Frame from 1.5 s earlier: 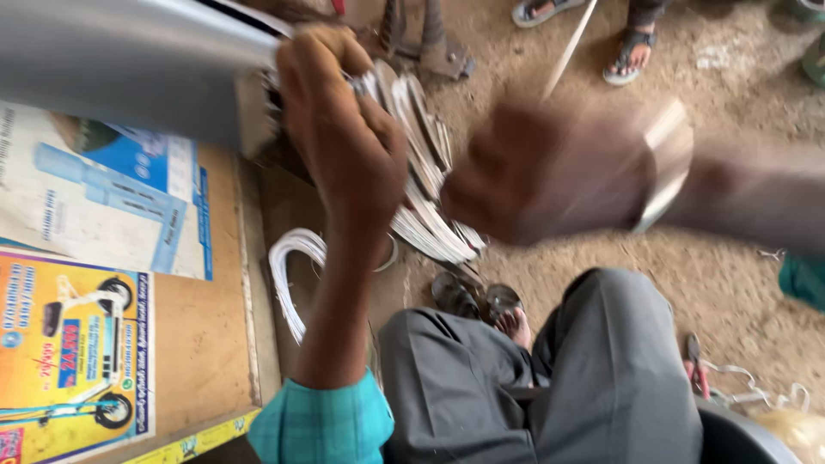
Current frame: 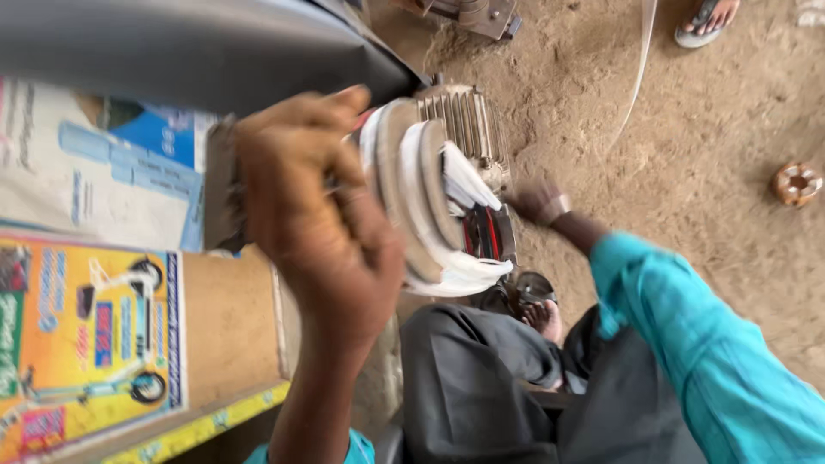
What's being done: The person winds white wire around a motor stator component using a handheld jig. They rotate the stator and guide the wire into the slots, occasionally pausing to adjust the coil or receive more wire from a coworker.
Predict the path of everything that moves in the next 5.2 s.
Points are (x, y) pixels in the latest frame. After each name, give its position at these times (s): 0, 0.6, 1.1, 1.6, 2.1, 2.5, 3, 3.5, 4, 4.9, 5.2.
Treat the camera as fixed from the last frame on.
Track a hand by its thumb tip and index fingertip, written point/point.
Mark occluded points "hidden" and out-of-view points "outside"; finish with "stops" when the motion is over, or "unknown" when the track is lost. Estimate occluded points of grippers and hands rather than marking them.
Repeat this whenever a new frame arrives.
coil winding jig with white wire coils: (412, 193) (406, 175) (401, 181) (388, 198) (403, 179) (407, 204) (394, 200) (408, 230) (405, 212) (430, 223) (420, 268)
loose strand of white wire: (638, 84) (571, 132) (610, 24) (569, 79) (630, 135) (618, 129) (605, 122) (600, 94) (580, 135) (588, 108) (592, 97)
left hand: (338, 180)/(358, 166) (332, 106)/(326, 95) (345, 108)/(346, 85) (324, 175)/(333, 149) (322, 125)/(324, 106) (349, 164)/(362, 143) (308, 165)/(310, 146) (323, 205)/(337, 198) (321, 191)/(338, 189) (394, 160)/(406, 145) (351, 247)/(363, 252)
right hand: (501, 198)/(514, 200) (549, 275)/(554, 272) (494, 197)/(510, 194) (482, 161)/(491, 158) (531, 273)/(536, 264) (488, 50)/(485, 44) (517, 232)/(508, 233) (511, 214)/(505, 203) (513, 232)/(511, 231) (472, 86)/(454, 90) (506, 179)/(508, 182)

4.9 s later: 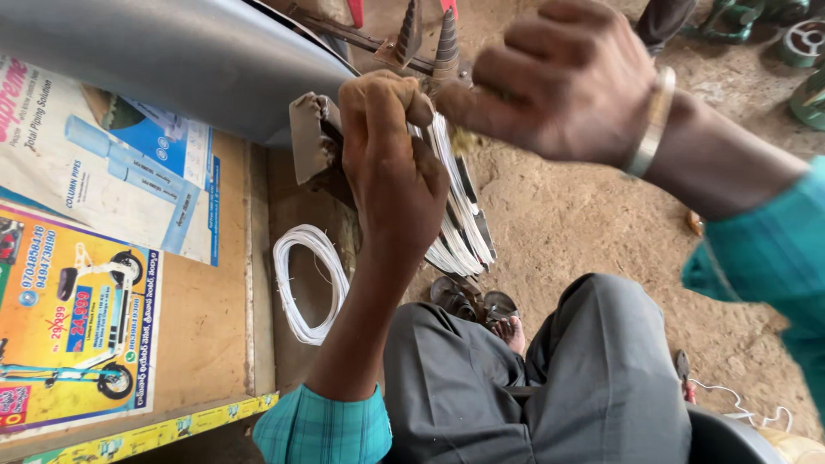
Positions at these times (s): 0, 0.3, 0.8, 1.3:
coil winding jig with white wire coils: (432, 180) (426, 206) (408, 256) (411, 313)
loose strand of white wire: (542, 145) (544, 136) (530, 188) (512, 181)
left hand: (407, 132)/(419, 116) (374, 189)/(386, 187) (337, 255)/(314, 253) (387, 331)/(344, 286)
right hand: (465, 82)/(454, 83) (476, 201)/(477, 203) (478, 300)/(468, 283) (468, 313)/(464, 307)

